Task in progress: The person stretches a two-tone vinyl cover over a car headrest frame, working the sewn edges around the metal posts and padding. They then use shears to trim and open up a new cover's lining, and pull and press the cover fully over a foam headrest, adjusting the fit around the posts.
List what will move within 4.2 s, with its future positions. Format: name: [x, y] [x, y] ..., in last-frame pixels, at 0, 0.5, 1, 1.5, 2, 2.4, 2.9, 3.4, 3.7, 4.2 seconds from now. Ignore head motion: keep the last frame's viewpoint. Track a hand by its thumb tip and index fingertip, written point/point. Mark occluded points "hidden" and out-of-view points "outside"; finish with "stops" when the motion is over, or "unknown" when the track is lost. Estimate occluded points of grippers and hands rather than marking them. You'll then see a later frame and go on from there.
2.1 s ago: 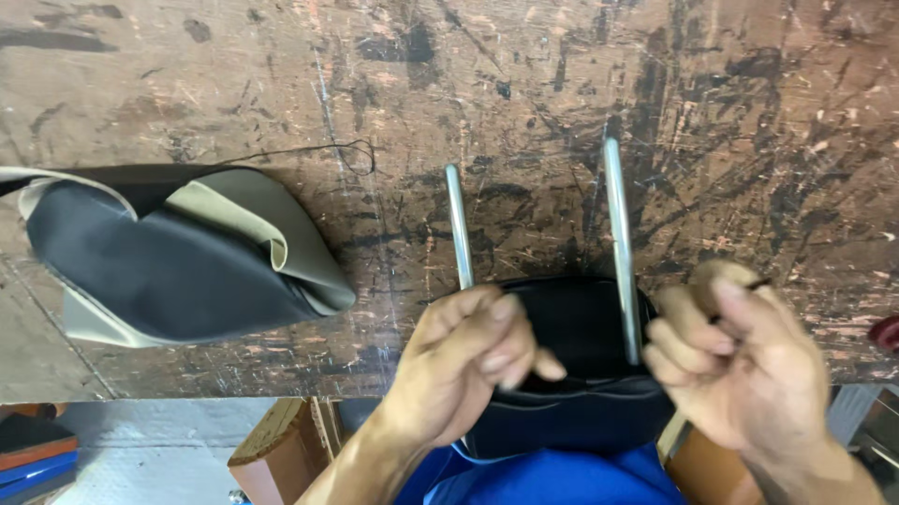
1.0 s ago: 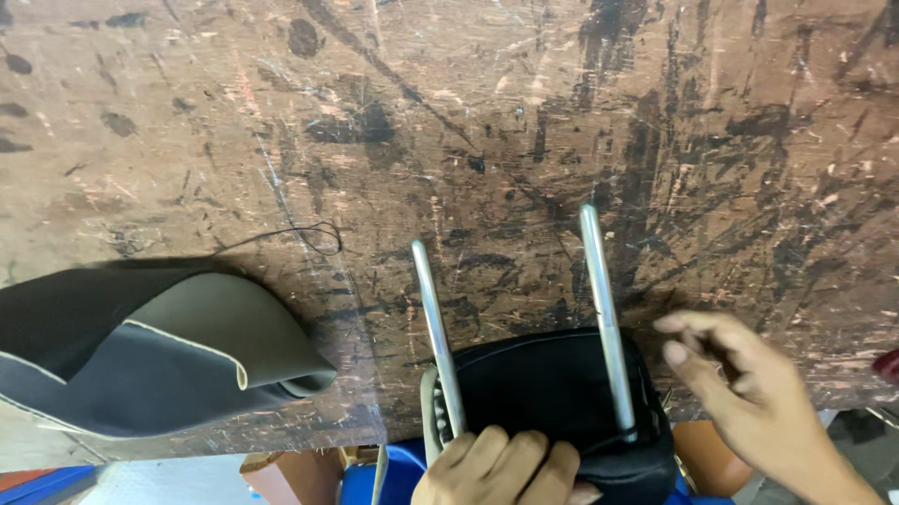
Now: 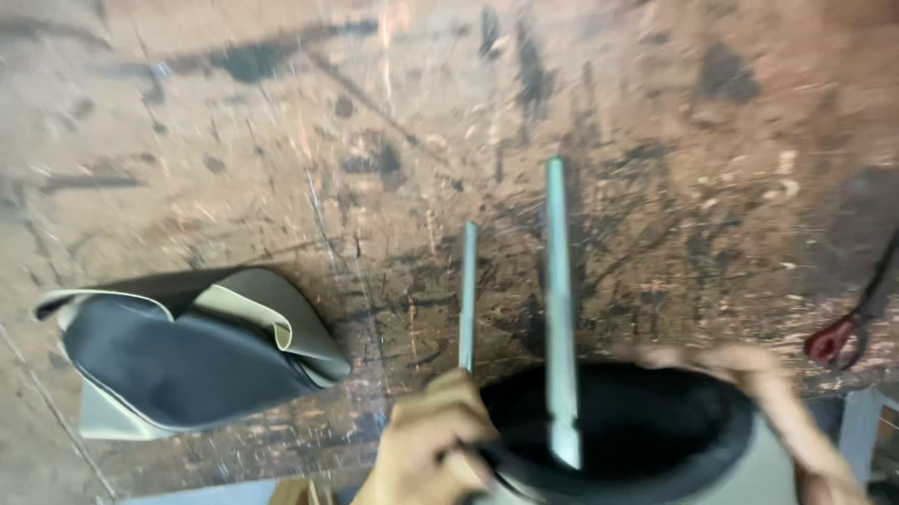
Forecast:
car headrest with black and grey vinyl cover and metal posts: [618, 449] [536, 432] [526, 485] [535, 496] [544, 489] [545, 487] [544, 497] outside stops
left hand: [482, 476]/[478, 448] [392, 377]/[434, 288] [585, 463]/[566, 416] [572, 430]/[556, 421] [586, 451]/[563, 425] [572, 401]/[551, 405] [598, 439]/[561, 421] [610, 445]/[593, 357] [612, 457]/[611, 375] [622, 429]/[651, 380]
right hand: [805, 412]/[696, 353] [633, 423]/[598, 356] [620, 426]/[578, 384] [592, 448]/[551, 414] [590, 348]/[569, 379] [589, 391]/[570, 380] [602, 390]/[578, 392] [609, 399]/[593, 393] [612, 402]/[601, 399] [613, 375]/[595, 383]

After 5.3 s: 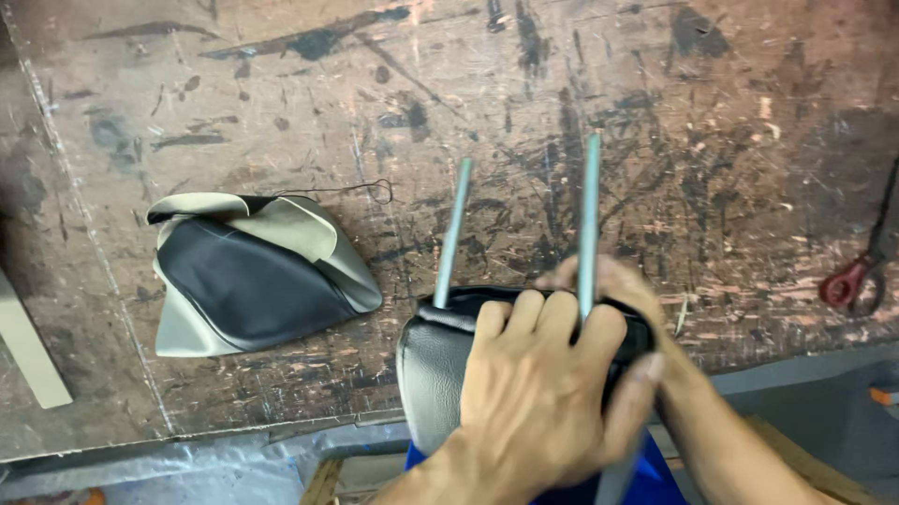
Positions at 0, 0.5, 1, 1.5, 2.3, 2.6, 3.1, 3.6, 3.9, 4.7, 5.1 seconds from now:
car headrest with black and grey vinyl cover and metal posts: [513, 379] [539, 357] [567, 367] [555, 359] [555, 384] [557, 398] [548, 372] [571, 362] [549, 343] [569, 320] [570, 318]
left hand: [651, 370]/[611, 336] [679, 348]/[652, 321] [565, 346]/[526, 363] [603, 361]/[595, 356] [511, 371]/[496, 399] [446, 404]/[437, 430] [427, 335]/[419, 360] [521, 346]/[520, 346] [570, 300]/[565, 316] [552, 272]/[553, 263] [553, 280]/[558, 267]
right hand: [600, 263]/[571, 280] [721, 284]/[703, 293] [639, 383]/[657, 375] [624, 390]/[623, 393] [756, 401]/[762, 430] [773, 376]/[769, 392] [734, 355]/[728, 351] [617, 410]/[616, 383] [586, 347]/[590, 319] [621, 233]/[610, 222] [602, 217]/[596, 197]

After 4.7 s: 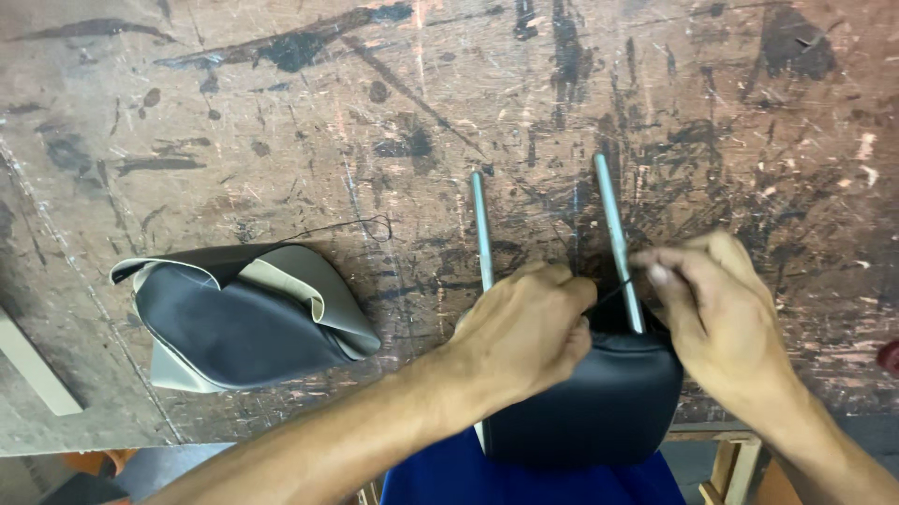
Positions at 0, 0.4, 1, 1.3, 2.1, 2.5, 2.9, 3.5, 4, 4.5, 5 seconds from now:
car headrest with black and grey vinyl cover and metal posts: [587, 376] [589, 382] [575, 381] [569, 392] [574, 369] [573, 366] [579, 372] [569, 372] [567, 375] [567, 353] [568, 355]
left hand: [573, 327]/[575, 314] [573, 339]/[580, 325] [594, 373]/[592, 383] [594, 366]/[588, 374] [596, 409]/[591, 414] [587, 395]/[581, 406] [561, 382]/[553, 362] [547, 380]/[511, 404] [548, 363]/[529, 385] [527, 307]/[544, 291] [580, 337]/[547, 319]
right hand: [658, 274]/[646, 257] [638, 260]/[634, 234] [589, 403]/[629, 376] [605, 409]/[629, 401] [623, 458]/[634, 442] [804, 482]/[784, 490] [669, 381]/[672, 335] [686, 446]/[685, 415] [700, 390]/[701, 370] [722, 376]/[726, 351] [603, 330]/[614, 333]

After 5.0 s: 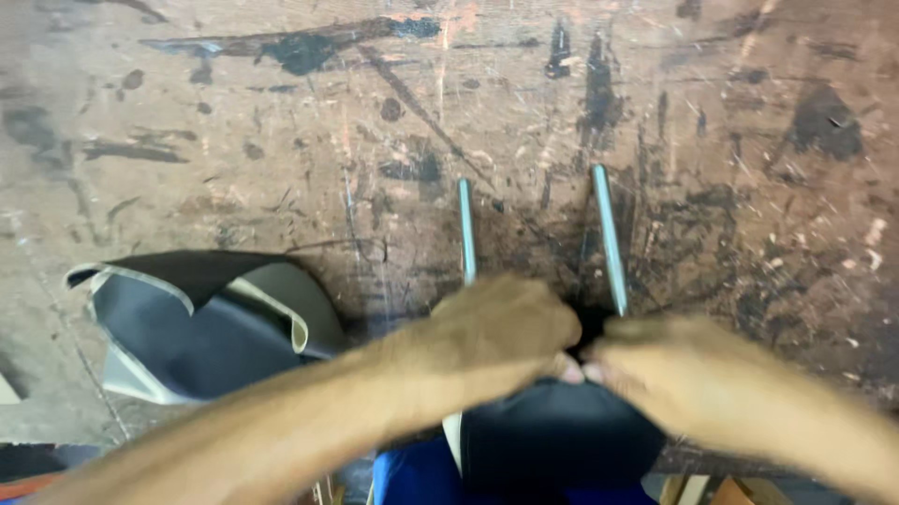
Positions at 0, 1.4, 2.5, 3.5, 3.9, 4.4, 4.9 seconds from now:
car headrest with black and grey vinyl cover and metal posts: [559, 400] [512, 471] [446, 427] [483, 484] [522, 461] [518, 419] [460, 412]
left hand: [576, 388]/[543, 361] [489, 494]/[515, 483] [473, 451]/[465, 441] outside outside [502, 468]/[528, 463] [499, 481]/[502, 465]
right hand: [597, 378]/[606, 380] outside [464, 393]/[467, 385] [565, 460]/[583, 501] [638, 449]/[652, 502] outside [560, 423]/[553, 465]

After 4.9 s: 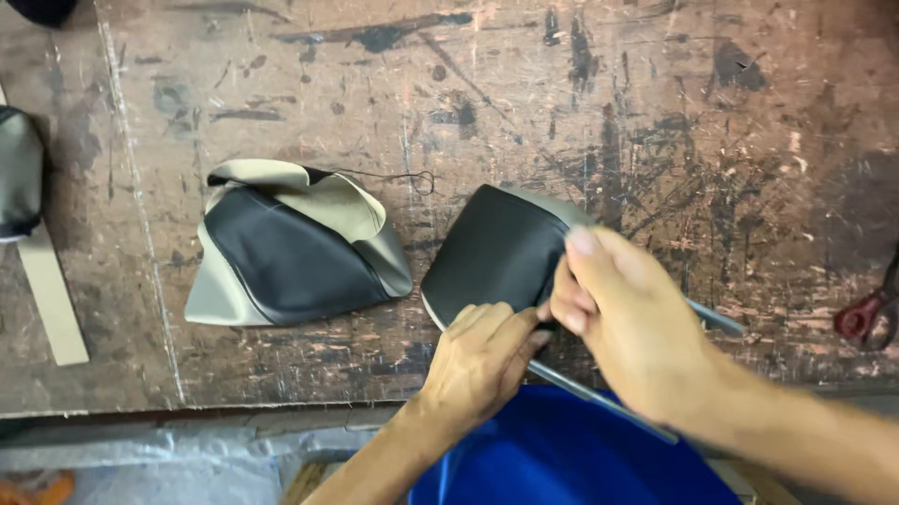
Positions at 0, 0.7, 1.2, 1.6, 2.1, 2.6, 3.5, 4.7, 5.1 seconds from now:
car headrest with black and grey vinyl cover and metal posts: [506, 267] [507, 285] [519, 367] [521, 371] [518, 370] [516, 371] [509, 369] [520, 370] [519, 366]
left hand: [539, 336]/[541, 316] [475, 282]/[486, 294] [502, 303]/[512, 319] [504, 311]/[509, 310] [485, 307]/[486, 306] [485, 308]/[486, 304] [454, 315]/[468, 290] [480, 320]/[487, 326] [477, 318]/[482, 322]
right hand: [583, 242]/[582, 287] [532, 362]/[519, 348] [518, 313]/[506, 282] [519, 314]/[510, 295] [500, 319]/[493, 288] [501, 306]/[500, 293] [485, 317]/[480, 301] [490, 344]/[505, 326] [502, 355]/[512, 345]

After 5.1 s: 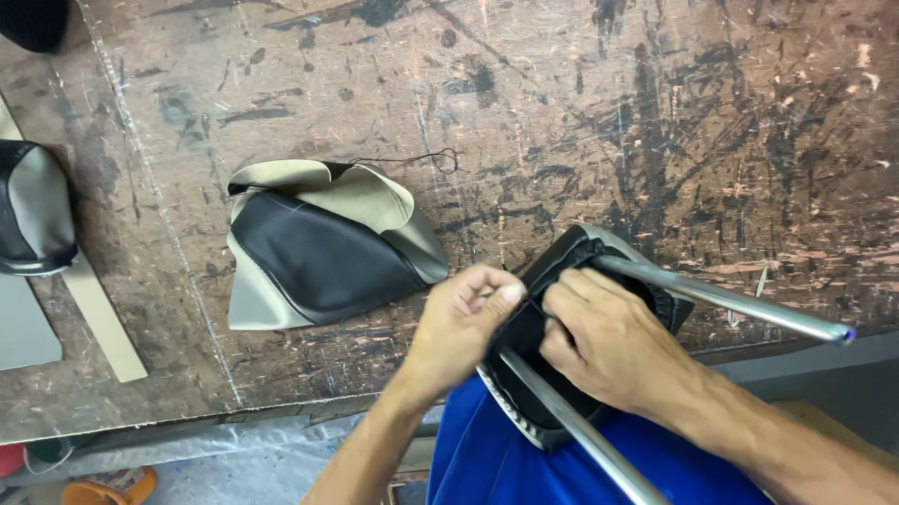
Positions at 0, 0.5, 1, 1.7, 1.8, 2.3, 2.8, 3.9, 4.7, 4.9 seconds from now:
car headrest with black and grey vinyl cover and metal posts: [569, 339] [566, 338] [568, 337] [566, 317] [566, 307] [613, 208] [613, 208] [611, 224] [590, 235] [586, 238]
left hand: [518, 294]/[522, 298] [512, 286]/[517, 286] [517, 282]/[520, 281] [491, 285]/[488, 260] [504, 293]/[491, 260] [580, 306]/[556, 257] [589, 345]/[578, 330] [590, 306]/[616, 271] [562, 303]/[546, 296] [574, 293]/[547, 284]
right hand: [549, 331]/[560, 319] [546, 321]/[545, 311] [563, 324]/[565, 323] [638, 341]/[642, 289] [640, 362]/[637, 282] [746, 193]/[722, 176] [596, 324]/[576, 330] [591, 322]/[601, 308] [570, 347]/[578, 334] [567, 357]/[576, 351]

